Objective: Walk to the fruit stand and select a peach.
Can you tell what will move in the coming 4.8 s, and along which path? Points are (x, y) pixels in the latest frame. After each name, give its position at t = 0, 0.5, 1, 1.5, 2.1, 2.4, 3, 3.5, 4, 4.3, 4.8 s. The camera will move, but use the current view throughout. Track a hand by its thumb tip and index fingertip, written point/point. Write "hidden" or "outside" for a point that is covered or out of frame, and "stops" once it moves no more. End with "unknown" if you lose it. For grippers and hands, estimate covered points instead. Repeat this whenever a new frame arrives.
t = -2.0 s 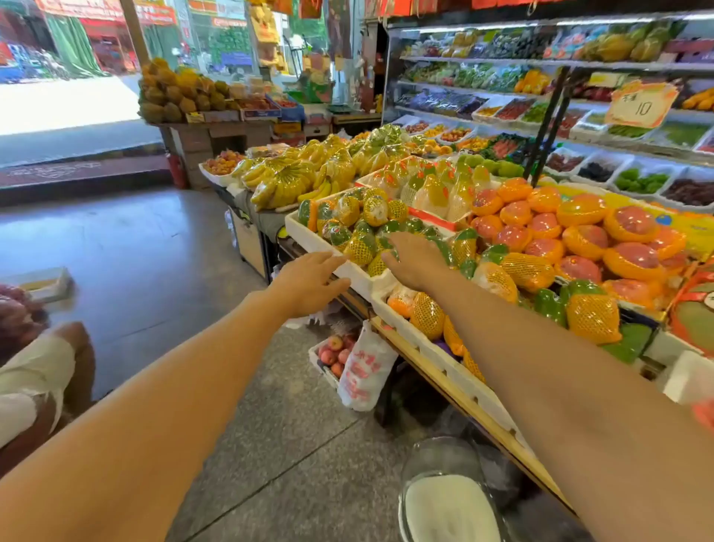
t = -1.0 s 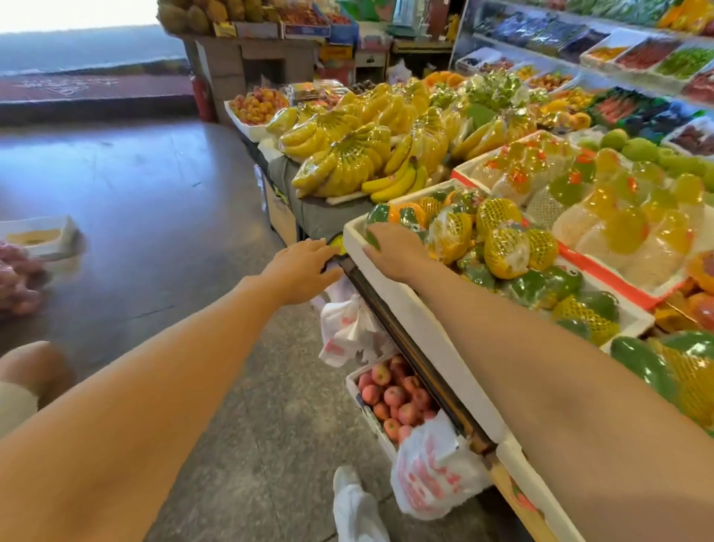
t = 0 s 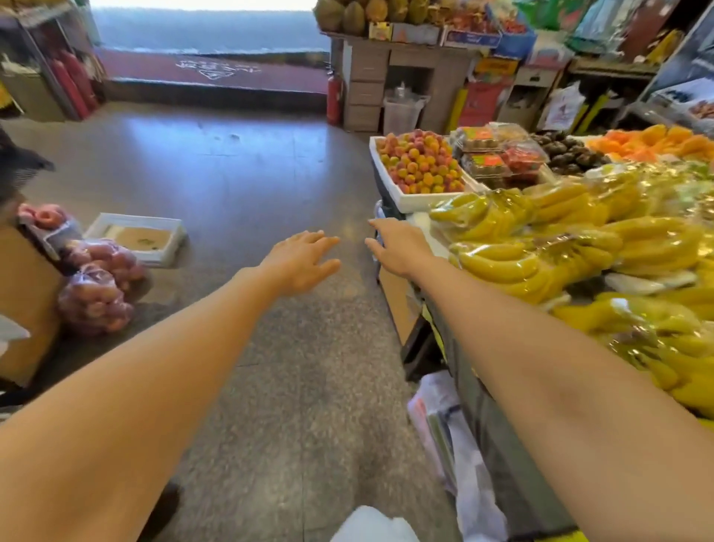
left hand: (339, 258)/(337, 232) (242, 152)/(239, 139) (150, 99)/(148, 90) (91, 67)/(86, 60) outside outside outside outside outside outside outside
right hand: (367, 238)/(371, 219) (263, 144)/(265, 135) (166, 93)/(169, 88) (104, 61)/(106, 58) outside outside outside outside outside outside outside

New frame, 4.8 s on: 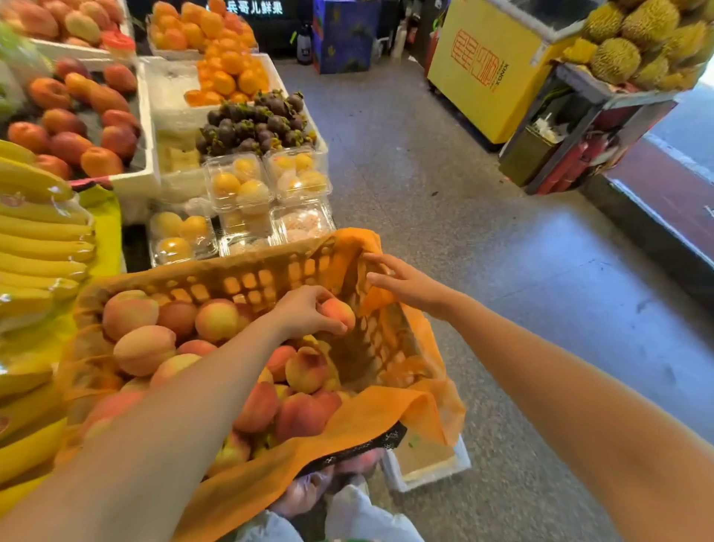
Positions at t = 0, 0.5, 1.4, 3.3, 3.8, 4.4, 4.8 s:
small red-yellow peach: (337, 314) (350, 325) hidden hidden (347, 321) stops
red and yellow peach: (306, 370) (306, 370) (306, 370) (346, 355) (365, 376) stops
small pink peach: (257, 406) (257, 406) (257, 406) (259, 296) (246, 299) (304, 316) (350, 347)
left hand: (348, 328)/(336, 297) (355, 334)/(347, 308) (271, 383)/(271, 365) (252, 287)/(267, 286) (239, 287)/(262, 297) (272, 286)/(271, 298) (260, 297)/(266, 291)
right hand: (366, 275)/(361, 258) (368, 287)/(363, 257) (304, 355)/(293, 333) (350, 360)/(330, 342) (373, 370)/(349, 365) (299, 328)/(305, 310) (346, 350)/(349, 335)

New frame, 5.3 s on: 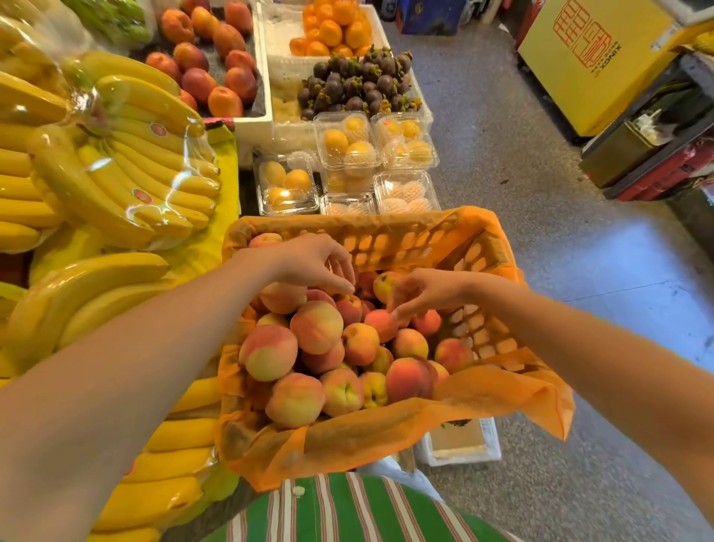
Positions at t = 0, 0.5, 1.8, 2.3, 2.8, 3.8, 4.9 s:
large dark red peach: (409, 380) (412, 370) (460, 285) (453, 321) stops
pale yellow blushed peach: (317, 326) (325, 322) (395, 259) (386, 271) (399, 273) (435, 287) (393, 274)
left hand: (357, 290)/(355, 284) (340, 350)/(353, 314) (403, 242)/(403, 246) (388, 247)/(388, 259) (402, 250)/(400, 260) (338, 245)/(335, 207) (358, 263)/(351, 251)
right hand: (389, 318)/(391, 315) (411, 383)/(397, 354) (472, 282)/(444, 269) (463, 339)/(447, 313) (429, 289)/(424, 275) (434, 299)/(430, 265) (392, 291)/(392, 256)

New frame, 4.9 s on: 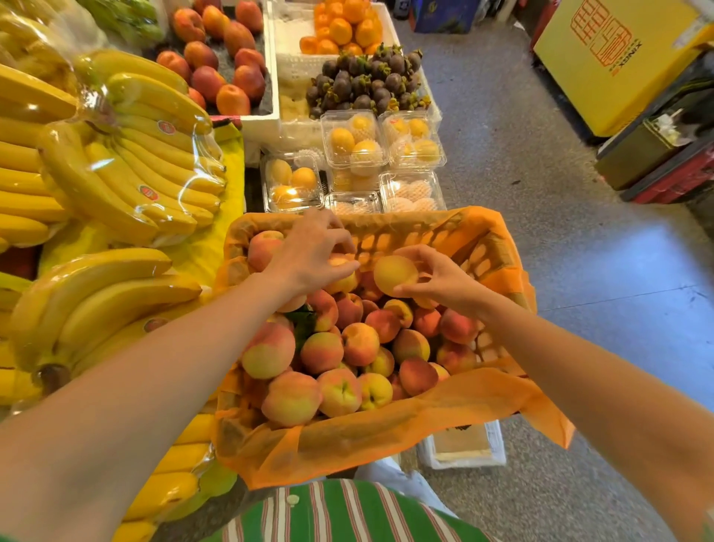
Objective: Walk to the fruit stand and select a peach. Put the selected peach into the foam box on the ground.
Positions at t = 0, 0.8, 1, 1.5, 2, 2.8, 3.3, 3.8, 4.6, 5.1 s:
pale yellow blushed peach: (395, 274) (466, 294) (501, 311) (593, 396) (592, 455) (462, 424) (461, 430) (454, 434) stops
left hand: (359, 262)/(353, 249) (466, 300)/(461, 314) (519, 405)/(496, 377) (548, 490)/(555, 452) (566, 487)/(561, 472) (446, 440)/(440, 424) (463, 438)/(462, 434) (591, 453)/(598, 443) (478, 426)/(460, 404) (336, 336)/(331, 315)
right hand: (393, 291)/(394, 255) (481, 309)/(474, 290) (519, 338)/(520, 311) (623, 455)/(630, 410) (625, 492)/(627, 460) (465, 436)/(472, 422) (479, 434)/(479, 425) (599, 431)/(591, 423) (520, 377)/(515, 366) (390, 352)/(384, 323)

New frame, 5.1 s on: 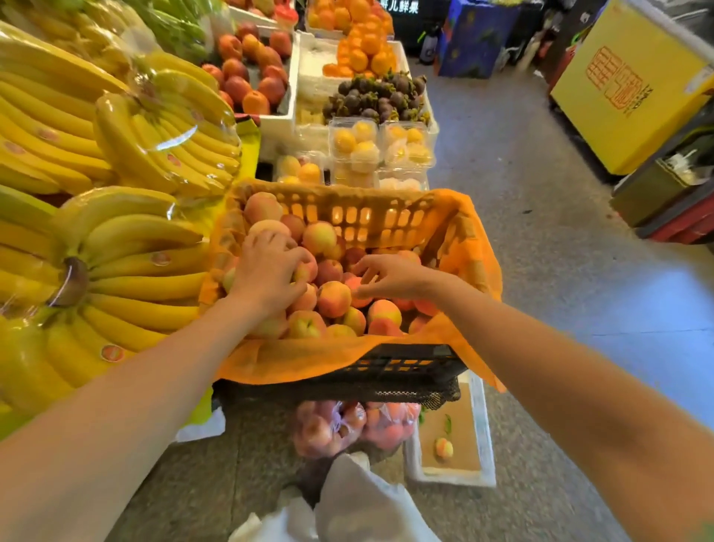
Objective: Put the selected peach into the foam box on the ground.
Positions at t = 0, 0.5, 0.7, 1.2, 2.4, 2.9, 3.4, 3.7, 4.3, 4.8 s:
orange-red and yellow peach: (359, 291) (331, 296) (338, 279) (345, 257) (331, 232) (421, 272) (401, 257) (412, 259) (433, 262) (433, 262)
blemished red-yellow peach: (319, 237) (319, 237) (319, 237) (319, 237) (279, 185) (331, 206) (346, 225) (394, 245) (589, 378) (545, 451)
left hand: (306, 276)/(305, 261) (282, 256)/(266, 234) (285, 249)/(272, 217) (289, 250)/(277, 216) (280, 177)/(277, 178) (337, 202)/(340, 192) (346, 228)/(354, 209) (390, 244)/(387, 230) (525, 384)/(508, 350) (497, 441)/(494, 429)
right hand: (350, 292)/(352, 274) (322, 309)/(327, 277) (332, 290)/(333, 263) (342, 267)/(344, 241) (332, 214)/(324, 234) (409, 276)/(410, 257) (401, 250)/(402, 235) (379, 257)/(387, 219) (576, 398)/(589, 365) (533, 456)/(546, 440)

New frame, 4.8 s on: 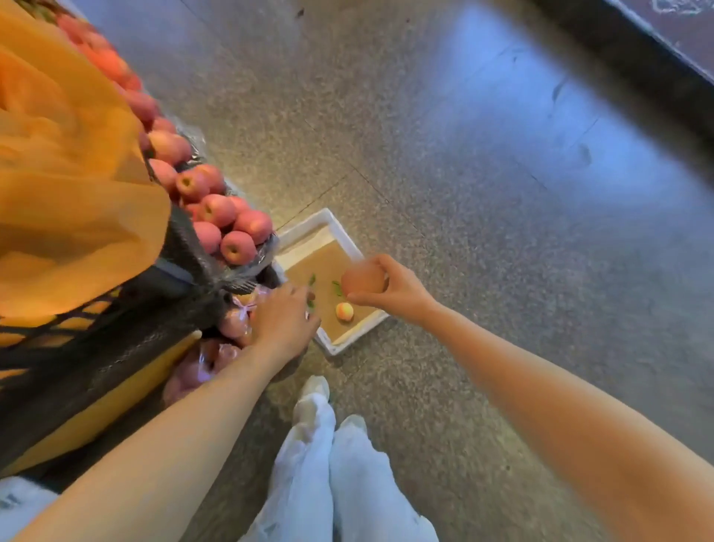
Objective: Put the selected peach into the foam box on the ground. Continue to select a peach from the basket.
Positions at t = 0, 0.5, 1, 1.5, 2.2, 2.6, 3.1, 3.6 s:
blemished red-yellow peach: (364, 279) (360, 305) (361, 312) stops
left hand: (315, 305)/(311, 293) (332, 327)/(329, 313) (331, 330)/(327, 317) (344, 318)/(348, 315) outside outside outside outside
right hand: (347, 297)/(362, 267) (351, 314)/(360, 299) (357, 315)/(361, 304) (367, 311)/(364, 305) outside outside outside outside

